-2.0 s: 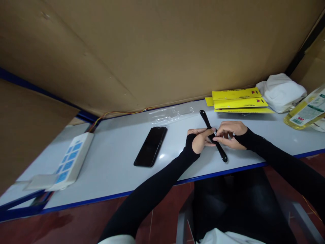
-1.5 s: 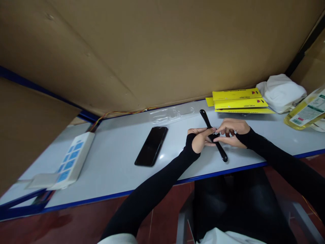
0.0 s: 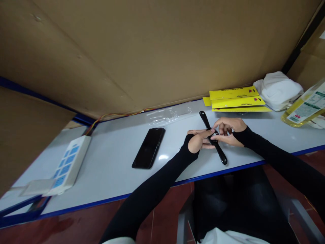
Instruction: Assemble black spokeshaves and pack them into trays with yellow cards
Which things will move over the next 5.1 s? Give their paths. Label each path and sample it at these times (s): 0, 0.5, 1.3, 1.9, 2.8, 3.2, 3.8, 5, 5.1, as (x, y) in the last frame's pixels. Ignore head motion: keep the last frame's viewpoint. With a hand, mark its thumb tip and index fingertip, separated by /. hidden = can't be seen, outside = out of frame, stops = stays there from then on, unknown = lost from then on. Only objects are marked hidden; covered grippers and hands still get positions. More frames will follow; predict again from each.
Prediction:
left hand: (218, 130)/(215, 132) (214, 129)/(213, 130) (212, 130)/(211, 133) (209, 130)/(211, 131) stops
right hand: (212, 138)/(215, 131) (213, 140)/(219, 140) (212, 140)/(221, 141) (214, 136)/(211, 132) (217, 136)/(215, 136) (219, 136)/(209, 129) (219, 136)/(217, 138) (213, 140)/(217, 139) (214, 139)/(216, 138)

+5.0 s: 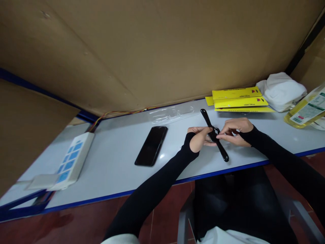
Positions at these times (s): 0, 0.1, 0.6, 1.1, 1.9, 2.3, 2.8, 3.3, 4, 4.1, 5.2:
right hand: (216, 139)/(220, 138) (217, 138)/(218, 137) (216, 136)/(218, 134) (220, 131)/(214, 128) (216, 135)/(215, 127) (217, 138)/(220, 138) (218, 135)/(217, 134) (218, 134)/(215, 134) (218, 133)/(217, 129) stops

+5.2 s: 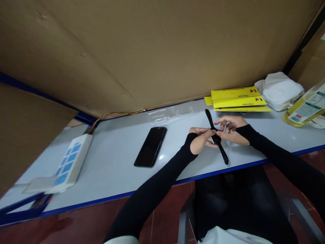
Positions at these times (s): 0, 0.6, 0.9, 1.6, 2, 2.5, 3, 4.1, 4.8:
black spokeshave: (216, 137) (217, 134) (218, 132) (216, 129) (213, 120) (218, 116) (219, 111) (207, 125) (204, 126)
clear plastic blister tray: (171, 114) (171, 114) (171, 114) (171, 114) (171, 114) (181, 114) (191, 114) (203, 128) (201, 129)
yellow backing card: (208, 101) (208, 101) (208, 101) (208, 101) (208, 101) hidden hidden (211, 99) (219, 94)
left hand: (216, 131)/(218, 133) (220, 128)/(218, 133) (220, 127)/(218, 132) (218, 121)/(218, 125) (206, 107)/(208, 119) unknown
right hand: (216, 134)/(216, 128) (216, 130)/(219, 130) (216, 128)/(219, 129) (213, 121)/(215, 123) (210, 119)/(216, 127) (215, 116)/(216, 121) (216, 115)/(217, 117) (206, 103)/(209, 98) (201, 93)/(201, 98)

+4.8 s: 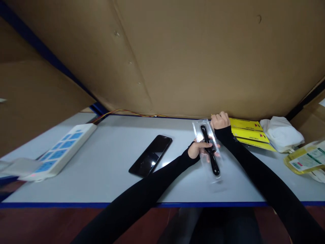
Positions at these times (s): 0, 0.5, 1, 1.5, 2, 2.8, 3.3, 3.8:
black spokeshave: (210, 149) (210, 148) (207, 144) (207, 145) (210, 151) (216, 173) (212, 173) (211, 175)
clear plastic blister tray: (209, 153) (209, 152) (208, 149) (210, 150) (214, 157) (217, 180) (214, 180) (211, 178)
yellow backing card: (229, 122) (212, 110) (226, 118) (238, 125) (241, 132) (249, 128) (255, 127) (258, 127)
left hand: (213, 145)/(213, 139) (212, 145)/(213, 138) (210, 143)/(211, 135) (211, 144)/(211, 136) (215, 150)/(215, 142) (219, 172)/(228, 166) (217, 170)/(228, 172) (217, 172)/(227, 175)
right hand: (213, 117)/(211, 121) (213, 109)/(214, 111) unknown

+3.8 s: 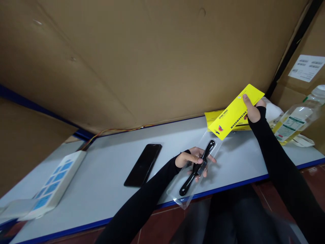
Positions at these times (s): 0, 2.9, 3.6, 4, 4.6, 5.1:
yellow backing card: (236, 112) (212, 122) (239, 107) (234, 110) (226, 115) (237, 106)
right hand: (243, 94)/(242, 99) (209, 124)/(211, 122) (236, 107)/(242, 98) (233, 110)/(236, 104) (226, 117)/(227, 112) (237, 108)/(241, 106)

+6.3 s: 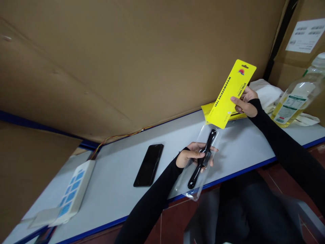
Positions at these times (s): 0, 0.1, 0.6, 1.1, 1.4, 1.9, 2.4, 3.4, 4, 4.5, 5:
black spokeshave: (204, 159) (204, 159) (204, 160) (203, 160) (204, 160) (203, 161) (203, 159) (202, 153) (194, 130) (189, 141) hidden
clear plastic blister tray: (199, 162) (199, 163) (200, 163) (199, 163) (200, 164) (199, 165) (198, 164) (198, 160) (191, 130) (186, 135) (182, 133)
yellow backing card: (232, 94) (231, 96) (230, 97) (229, 99) (232, 97) (228, 101) (221, 108) (213, 117) (232, 104) (217, 117) (215, 120)
left hand: (206, 155)/(219, 151) (207, 155)/(218, 151) (208, 155)/(219, 152) (207, 155)/(218, 154) (208, 155)/(219, 154) (207, 154)/(217, 142) (206, 151)/(211, 132) (192, 133)/(210, 139) (189, 129)/(189, 128) (192, 130)/(193, 131) (198, 135)/(197, 132)
right hand: (231, 98)/(234, 92) (230, 99)/(234, 93) (229, 100)/(233, 93) (229, 102)/(232, 95) (232, 101)/(235, 93) (230, 103)/(232, 97) (222, 110)/(223, 105) (216, 117)/(216, 113) (245, 87)/(242, 91) (228, 100)/(227, 91) (236, 91)/(227, 100)

